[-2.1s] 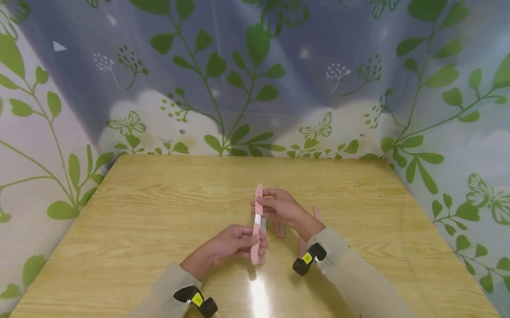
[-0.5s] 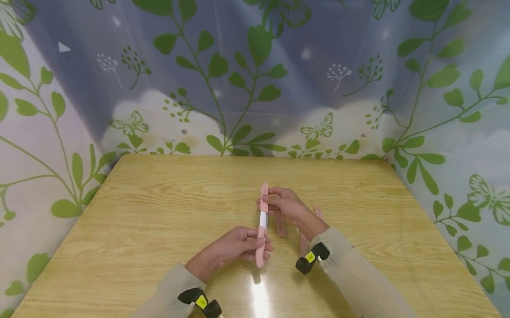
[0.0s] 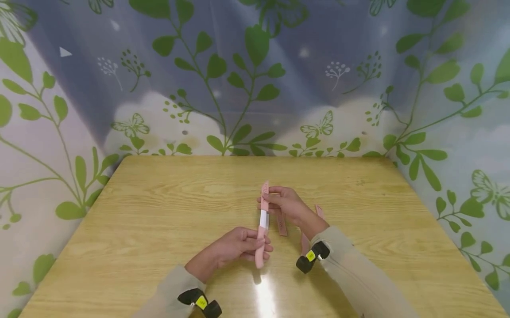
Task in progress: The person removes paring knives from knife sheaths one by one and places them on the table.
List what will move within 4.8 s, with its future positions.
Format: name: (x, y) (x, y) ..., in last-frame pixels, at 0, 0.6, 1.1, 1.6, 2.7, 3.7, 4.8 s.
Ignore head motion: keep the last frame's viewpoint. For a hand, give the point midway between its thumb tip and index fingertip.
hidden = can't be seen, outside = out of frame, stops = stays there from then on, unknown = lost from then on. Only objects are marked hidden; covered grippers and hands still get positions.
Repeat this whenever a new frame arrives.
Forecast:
pink paring knife with white blade: (261, 233) (259, 234) (258, 235) (252, 237) (237, 227) (234, 231) (233, 231)
pink knife sheath: (265, 196) (265, 196) (263, 195) (267, 193) (253, 209) (250, 220) (249, 221)
left hand: (267, 239) (265, 240) (262, 241) (258, 242) (240, 231) (233, 235) (233, 236)
right hand: (263, 192) (263, 191) (262, 191) (266, 189) (253, 206) (251, 212) (259, 206)

